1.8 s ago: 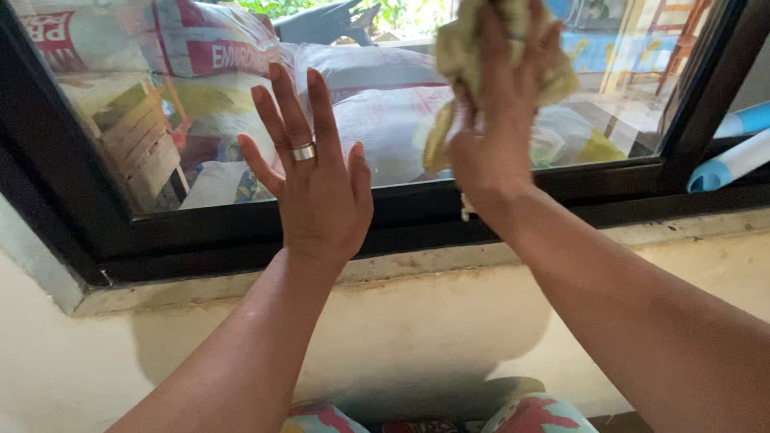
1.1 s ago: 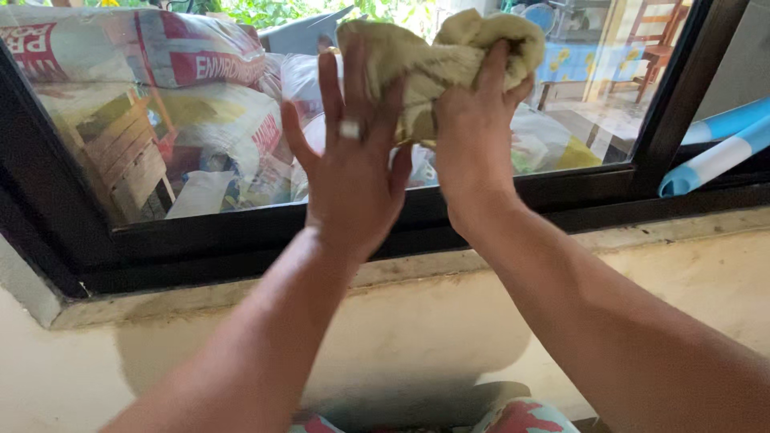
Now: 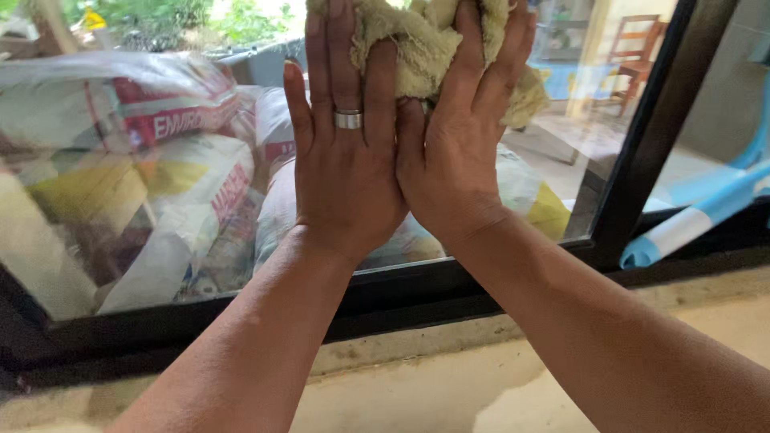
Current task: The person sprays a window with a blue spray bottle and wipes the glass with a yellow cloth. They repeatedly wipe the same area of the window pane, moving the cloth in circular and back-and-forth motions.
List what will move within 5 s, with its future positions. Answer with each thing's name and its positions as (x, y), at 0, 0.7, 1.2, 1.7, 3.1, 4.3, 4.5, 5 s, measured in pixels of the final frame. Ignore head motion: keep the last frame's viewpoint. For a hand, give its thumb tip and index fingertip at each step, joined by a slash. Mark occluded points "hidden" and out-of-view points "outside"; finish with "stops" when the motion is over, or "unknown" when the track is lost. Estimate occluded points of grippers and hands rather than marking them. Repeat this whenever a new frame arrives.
yellow cloth: (433, 51) (457, 80) (488, 106) (457, 62) outside outside outside outside
left hand: (406, 121)/(383, 45) (398, 134)/(389, 46) (382, 150)/(379, 57) (384, 139)/(377, 34) (399, 60)/outside (145, 62)/outside (98, 11)/outside outside
right hand: (428, 109)/(472, 31) (444, 105)/(497, 35) (414, 68)/(447, 41) (435, 91)/(502, 25) (415, 38)/outside (105, 32)/outside outside outside

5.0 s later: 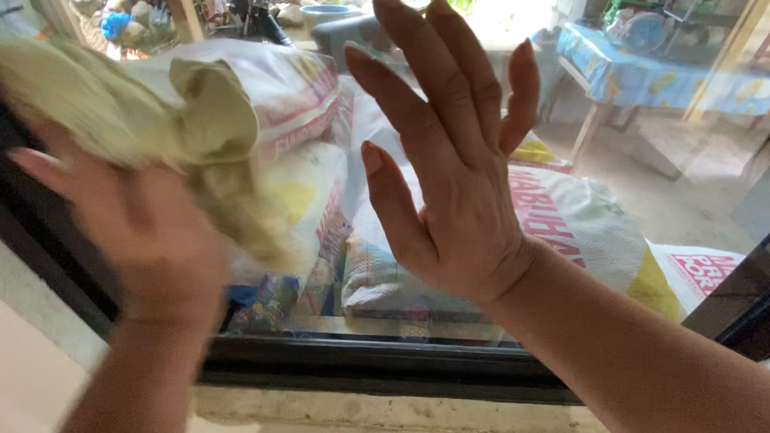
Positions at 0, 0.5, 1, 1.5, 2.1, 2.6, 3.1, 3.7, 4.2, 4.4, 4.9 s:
yellow cloth: (150, 132) (246, 177) (182, 163) (369, 80) (633, 136) outside outside (556, 101) (558, 105) (580, 219) (662, 242)
left hand: (175, 148)/(56, 83) (299, 216)/(206, 142) (245, 192)/(160, 127) (417, 159)/(308, 74) (650, 219)/(663, 76) (769, 211)/outside outside (546, 198)/(578, 82) (550, 194)/(576, 98) (550, 259)/(631, 193) (645, 288)/(726, 241)
right hand: (380, 152)/(367, 70) (373, 150)/(359, 57) (375, 155)/(350, 89) (547, 165)/(567, 42) outside outside outside outside (723, 138)/outside (757, 147)/outside outside

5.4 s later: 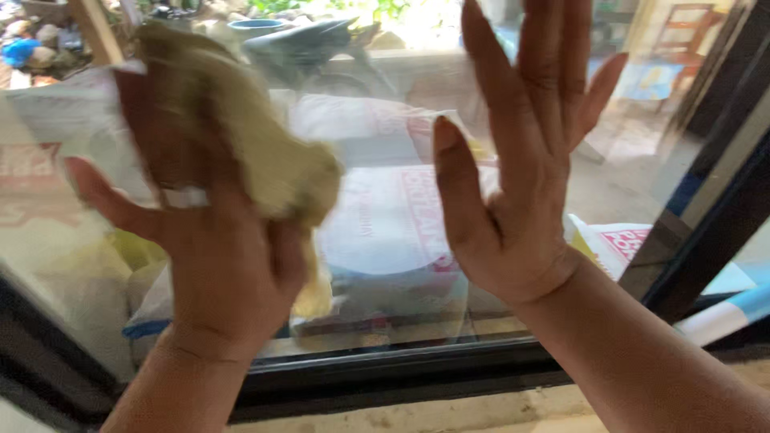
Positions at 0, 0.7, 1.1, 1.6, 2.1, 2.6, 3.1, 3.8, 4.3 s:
yellow cloth: (241, 138) (217, 122) (16, 127) outside outside (50, 115) (179, 99) (299, 39) (444, 53)
left hand: (302, 181)/(222, 78) (296, 163)/(172, 73) (88, 179)/outside (114, 177)/outside (40, 135)/outside (112, 124)/outside (228, 128)/(82, 48) (333, 97)/(308, 11) (449, 97)/(470, 21)
right hand: (449, 124)/(469, 21) (300, 143)/(269, 43) (241, 153)/(194, 61) (199, 148)/(136, 76) (205, 146)/(146, 75) (221, 161)/(160, 85) (284, 158)/(258, 66) (457, 108)/(479, 5) (607, 96)/(636, 1)

